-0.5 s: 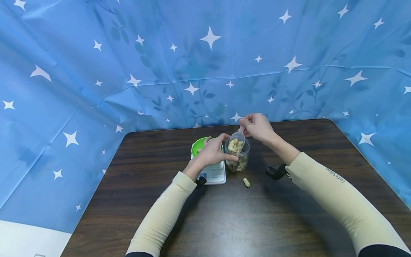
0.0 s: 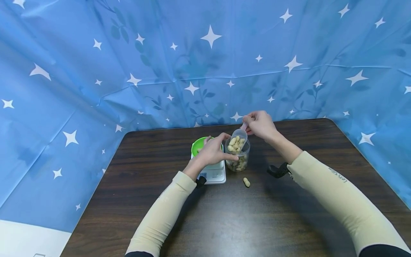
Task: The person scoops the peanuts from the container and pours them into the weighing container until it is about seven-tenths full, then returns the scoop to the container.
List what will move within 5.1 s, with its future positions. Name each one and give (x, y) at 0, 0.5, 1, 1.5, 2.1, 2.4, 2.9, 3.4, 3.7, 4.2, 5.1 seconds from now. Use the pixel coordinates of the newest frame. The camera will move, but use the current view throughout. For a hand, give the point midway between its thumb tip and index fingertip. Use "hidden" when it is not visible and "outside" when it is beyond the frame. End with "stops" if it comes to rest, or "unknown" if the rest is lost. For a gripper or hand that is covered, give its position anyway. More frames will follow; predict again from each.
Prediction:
scoopful of peanuts in shells: (237, 143) (236, 145) (236, 146) (236, 144) (239, 140) (240, 139) (237, 142) (238, 142) (241, 138) (241, 137) (244, 136)
right hand: (246, 120) (245, 122) (242, 126) (248, 124) (254, 118) (257, 117) (253, 121) (253, 122) (259, 118) (260, 119) (264, 119)

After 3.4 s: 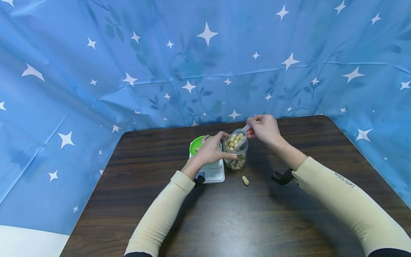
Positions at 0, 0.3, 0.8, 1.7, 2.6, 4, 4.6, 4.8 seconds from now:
translucent plastic scoop: (238, 138) (241, 134) (241, 134) (243, 133) (246, 132) (222, 132) (226, 123) (233, 124)
scoopful of peanuts in shells: (236, 141) (239, 136) (239, 136) (242, 135) (244, 133) (220, 133) (207, 149) (207, 149)
left hand: (236, 146) (236, 146) (236, 147) (236, 147) (237, 147) (204, 150) stops
right hand: (251, 121) (257, 117) (258, 117) (261, 117) (266, 118) (236, 114) (243, 105) (251, 104)

